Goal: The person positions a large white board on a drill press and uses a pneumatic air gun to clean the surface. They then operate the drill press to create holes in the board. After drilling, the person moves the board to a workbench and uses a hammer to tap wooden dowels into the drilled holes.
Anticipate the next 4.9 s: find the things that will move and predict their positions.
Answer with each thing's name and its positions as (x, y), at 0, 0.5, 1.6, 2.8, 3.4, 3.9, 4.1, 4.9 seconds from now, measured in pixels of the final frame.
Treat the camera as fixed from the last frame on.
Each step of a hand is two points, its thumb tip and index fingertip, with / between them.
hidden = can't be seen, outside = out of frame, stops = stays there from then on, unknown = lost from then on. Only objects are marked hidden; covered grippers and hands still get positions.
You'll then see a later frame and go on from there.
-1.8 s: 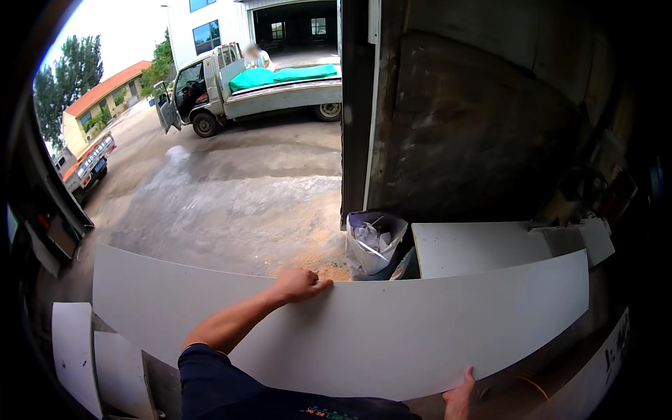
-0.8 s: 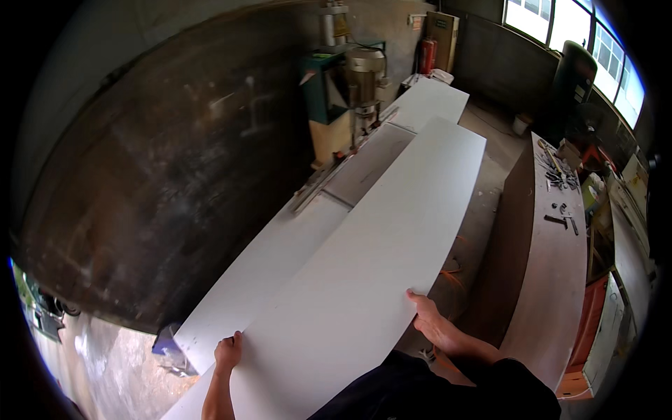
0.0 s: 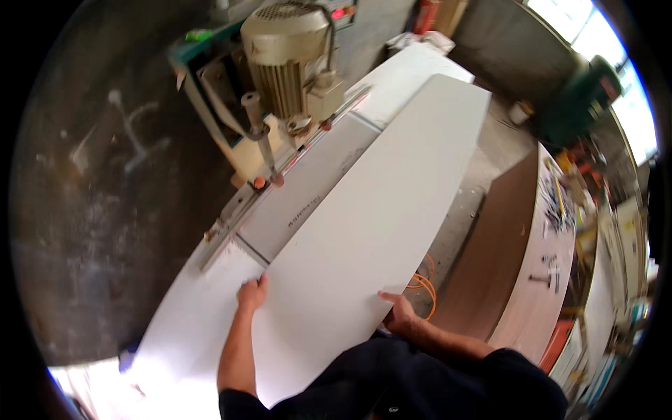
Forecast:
long white board: (341, 257) (368, 240) (344, 247) (371, 178) stops
orange air gun with hose: outside outside outside outside outside (436, 353) (448, 326) (482, 169)
left hand: (265, 275)/(259, 286) (320, 231)/(308, 248) (275, 399)/(275, 393) (454, 345)/(458, 344) outside (500, 358)/(497, 362) (491, 351)/(489, 355) (391, 347)/(398, 351)
right hand: (380, 291)/(378, 289) (429, 247)/(420, 239) (451, 139)/(447, 141) (426, 164)/(433, 162) (465, 204)/(470, 201) (472, 224)/(476, 223) (475, 226)/(479, 227) (482, 182)/(479, 182)

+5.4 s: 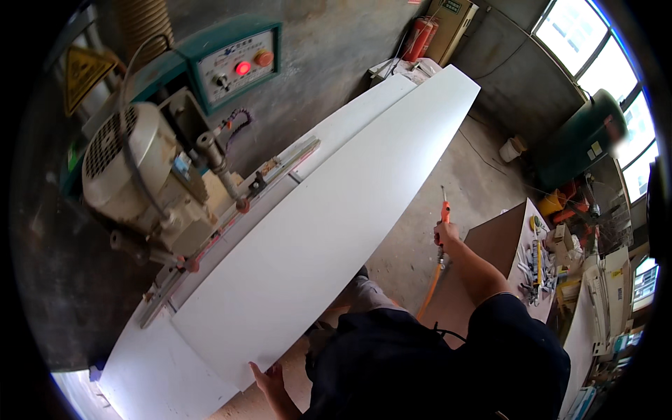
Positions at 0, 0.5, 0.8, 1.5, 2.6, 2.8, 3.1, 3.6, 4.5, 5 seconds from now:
long white board: (352, 210) (355, 180) (351, 209) (356, 180) (344, 195) (344, 193) (344, 175) (353, 170) stops
orange air gun with hose: (445, 212) (425, 158) (431, 162) (432, 138) (424, 133) (421, 135) (414, 146) (386, 180) (389, 225) (404, 194)
left hand: (247, 363)/(258, 358) (250, 373)/(256, 370) (262, 369)/(266, 368) (278, 318)/(285, 322) (279, 309)/(286, 314) (280, 308)/(289, 315) (311, 285)/(284, 271) (308, 296)/(292, 266) stops
right hand: (432, 228)/(432, 228) (410, 190)/(412, 192) (420, 176)/(419, 175) (425, 151)/(423, 153) (423, 145)/(423, 148) (421, 146)/(423, 148) (417, 158)/(420, 158) (384, 193)/(391, 196) (393, 231)/(399, 236) (402, 216)/(410, 219)

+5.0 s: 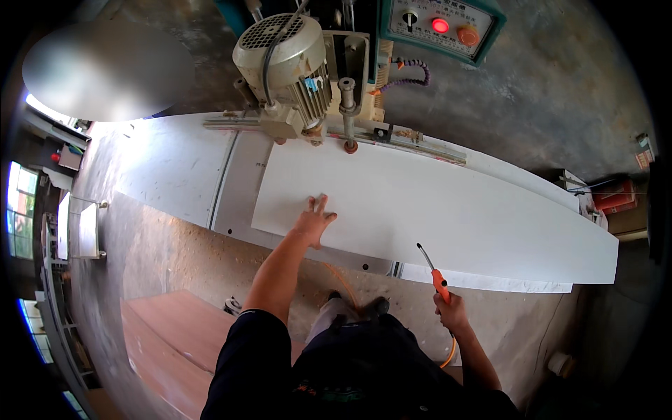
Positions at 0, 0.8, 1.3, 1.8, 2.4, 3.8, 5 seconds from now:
long white board: (462, 218) (462, 218) (462, 218) (462, 218) (460, 217) (437, 238) (352, 211)
orange air gun with hose: (440, 283) (420, 234) (477, 115) (432, 211) (457, 280) (532, 288) (469, 287)
left hand: (314, 247)/(333, 215) (317, 244)/(338, 214) (319, 246)/(337, 214) (325, 246)/(342, 216) (279, 218)/(254, 212) (298, 262)/(297, 264) (222, 215)/(224, 219)
right hand: (438, 295)/(439, 305) (415, 249)/(420, 253) (470, 120)/(460, 143) (427, 220)/(427, 233) (449, 291)/(449, 300) (528, 275)/(524, 274) (453, 275)/(455, 274)

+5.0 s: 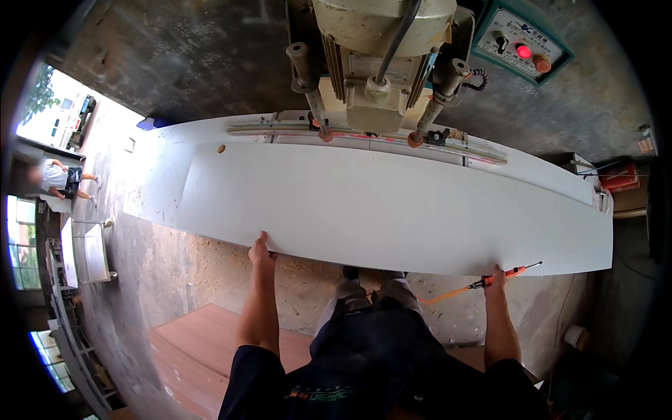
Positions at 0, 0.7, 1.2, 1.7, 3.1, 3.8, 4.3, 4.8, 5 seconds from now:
long white board: (404, 213) (394, 202) (390, 202) (398, 199) (388, 196) stops
orange air gun with hose: (510, 273) (511, 259) (511, 257) (506, 253) (466, 266) (472, 263) (488, 276) (500, 267) (510, 236)
left hand: (263, 232)/(264, 236) (264, 223)/(265, 228) (264, 222)/(265, 228) (362, 256)/(359, 221) (373, 252)/(382, 210) (368, 246)/(371, 207) (366, 252)/(372, 210) (365, 253)/(371, 212) (370, 248)/(377, 210)
right hand: (495, 264)/(496, 263) (493, 252)/(493, 251) (492, 251)/(492, 252) (487, 251)/(486, 253) (461, 279)/(463, 274) (471, 275)/(470, 270) (492, 284)/(488, 293) (502, 274)/(494, 281) (511, 247)/(499, 249)

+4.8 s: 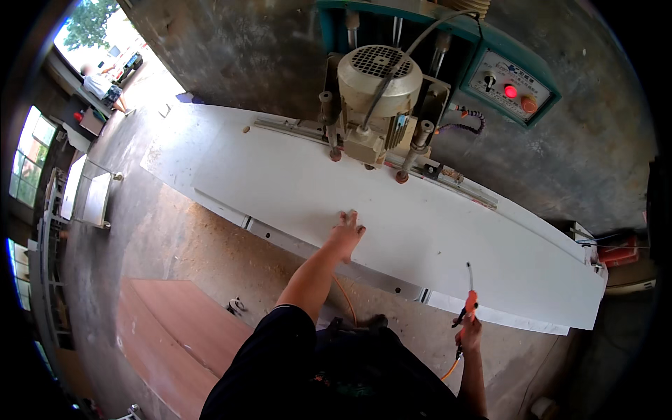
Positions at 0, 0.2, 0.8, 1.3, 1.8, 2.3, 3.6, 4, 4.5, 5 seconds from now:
long white board: (383, 223) (383, 223) (383, 223) (379, 224) (374, 216) (384, 256) (321, 217) (280, 186) (269, 173) (267, 171)
orange air gun with hose: (469, 306) (482, 270) (526, 187) (385, 264) (285, 229) (470, 346) (483, 332) (476, 323) (465, 301) (462, 296)
left hand: (344, 261)/(360, 226) (350, 259)/(366, 227) (350, 264)/(367, 232) (237, 204)/(223, 195) (212, 185)/(201, 183) (215, 225)/(217, 232) (279, 246)/(282, 248) (245, 211)/(248, 215) (238, 198)/(240, 204) (239, 202)/(239, 207)
right hand: (470, 312)/(462, 318) (481, 279)/(470, 282) (528, 188)/(516, 197) (381, 277)/(383, 282) (281, 233)/(292, 241) (469, 343)/(455, 351) (472, 319)/(474, 318) (464, 311)/(465, 312) (448, 292)/(448, 293) (445, 289)/(444, 292)

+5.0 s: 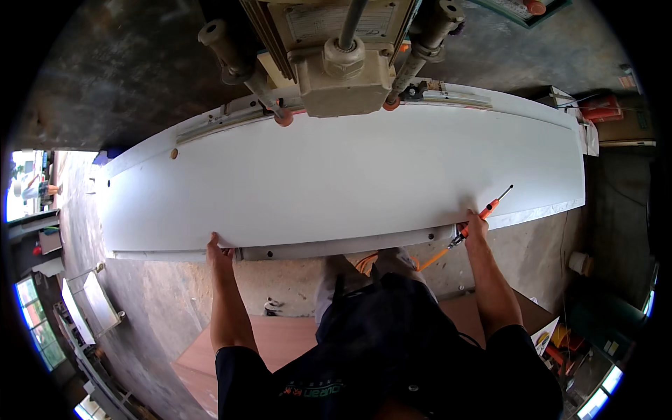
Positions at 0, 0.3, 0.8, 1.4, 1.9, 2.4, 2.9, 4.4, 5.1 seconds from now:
orange air gun with hose: (487, 210) (485, 205) (482, 219) (481, 252) (473, 242) (522, 204) (564, 98) (492, 233) (570, 195)
left hand: (213, 232)/(216, 234) (221, 238)/(215, 249) (364, 235)/(361, 195) (369, 232)/(364, 188) (365, 233)/(361, 189) (363, 235)/(359, 190) (364, 232)/(358, 189) (312, 279)/(305, 270) (426, 264)/(416, 262)
right hand: (468, 208)/(468, 211) (468, 211)/(468, 216) (472, 232)/(475, 229) (476, 265)/(479, 264) (473, 255)/(470, 256) (519, 214)/(514, 219) (562, 108)/(548, 112) (489, 239)/(491, 244) (565, 198)/(565, 203)

